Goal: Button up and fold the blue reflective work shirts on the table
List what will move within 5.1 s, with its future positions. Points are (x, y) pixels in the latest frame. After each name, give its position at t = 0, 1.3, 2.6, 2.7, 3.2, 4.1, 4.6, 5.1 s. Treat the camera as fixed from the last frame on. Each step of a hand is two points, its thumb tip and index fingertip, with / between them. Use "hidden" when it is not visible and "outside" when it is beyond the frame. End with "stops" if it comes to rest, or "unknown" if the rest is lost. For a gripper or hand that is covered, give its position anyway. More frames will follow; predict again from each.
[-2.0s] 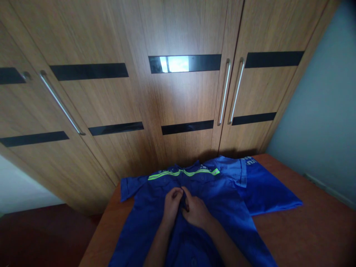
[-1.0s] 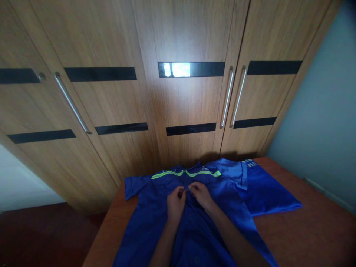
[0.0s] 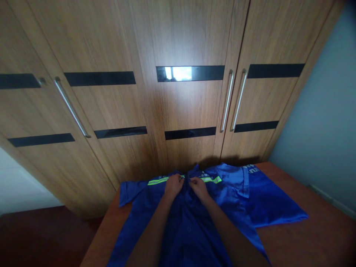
left hand: (183, 179)/(181, 178) (184, 183)/(186, 182) (185, 183)/(189, 182) (185, 183)/(190, 182) (187, 182)/(187, 183) (186, 181)/(186, 183) stops

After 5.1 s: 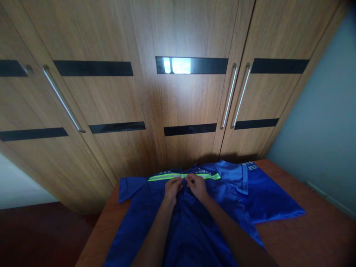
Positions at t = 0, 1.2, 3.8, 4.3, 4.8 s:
blue work shirt with reflective stripe: (185, 215) (181, 218) (187, 240) (188, 235) (184, 220)
left hand: (182, 177)/(182, 179) (148, 197)/(144, 186) unknown
right hand: (186, 178)/(185, 181) (193, 188)/(191, 178) (288, 251)/(272, 234) outside/(272, 254) (274, 199)/(261, 182)

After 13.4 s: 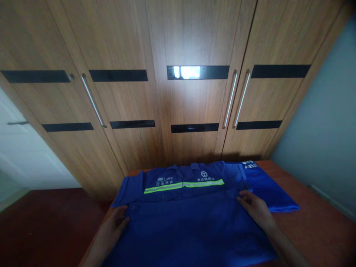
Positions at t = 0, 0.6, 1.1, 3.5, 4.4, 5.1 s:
left hand: (128, 216)/(128, 208) (164, 238)/(165, 215) (188, 240)/(194, 219) unknown
right hand: (238, 198)/(237, 196) (220, 226)/(215, 206) (197, 238)/(189, 217) (252, 184)/(255, 181) (192, 184)/(194, 174) (191, 177)/(193, 169)

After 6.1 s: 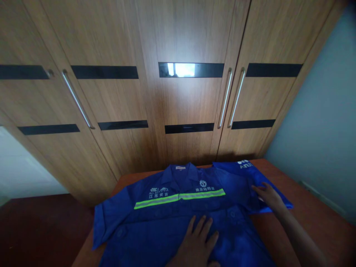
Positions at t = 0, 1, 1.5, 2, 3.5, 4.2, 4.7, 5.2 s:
blue work shirt with reflective stripe: (181, 220) (180, 223) (180, 225) (179, 224) (173, 225) stops
left hand: outside/(220, 232) (213, 265)/(217, 239) (111, 204)/(104, 200) (101, 201)/(100, 203) (144, 217)/(143, 203) (105, 232)/(106, 241) (100, 232)/(104, 234) (132, 231)/(136, 215)

